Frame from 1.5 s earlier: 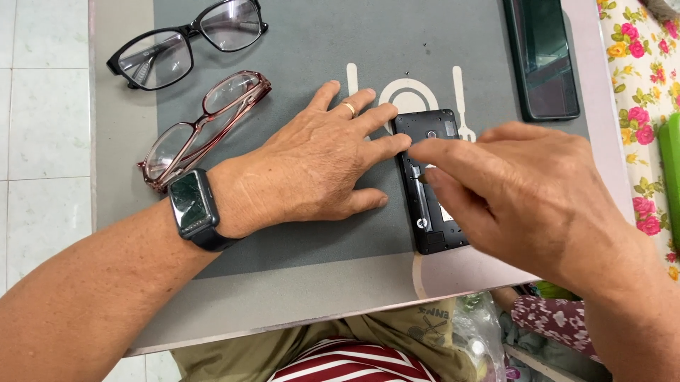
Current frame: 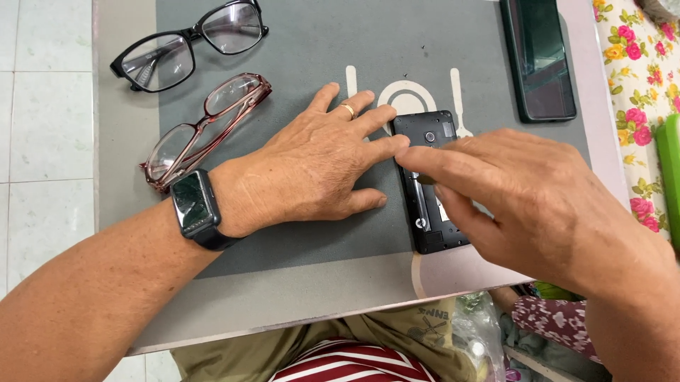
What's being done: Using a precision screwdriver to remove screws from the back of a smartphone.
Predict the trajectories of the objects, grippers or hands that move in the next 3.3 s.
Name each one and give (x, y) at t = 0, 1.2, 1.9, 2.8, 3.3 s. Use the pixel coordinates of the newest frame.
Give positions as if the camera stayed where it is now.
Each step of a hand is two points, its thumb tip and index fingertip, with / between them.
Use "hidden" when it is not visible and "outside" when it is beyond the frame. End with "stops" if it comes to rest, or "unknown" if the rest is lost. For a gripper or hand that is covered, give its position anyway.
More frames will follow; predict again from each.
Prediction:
small precision screwdriver: (428, 180) (456, 168) (431, 175) (423, 178) (422, 181)
left hand: (380, 203)/(402, 146) (380, 203)/(404, 143) (384, 217)/(402, 129) (379, 230)/(400, 141) (375, 226)/(402, 144)
right hand: (443, 176)/(404, 159) (430, 168)/(424, 141) (441, 165)/(479, 178) (433, 166)/(410, 143) (432, 178)/(409, 166)

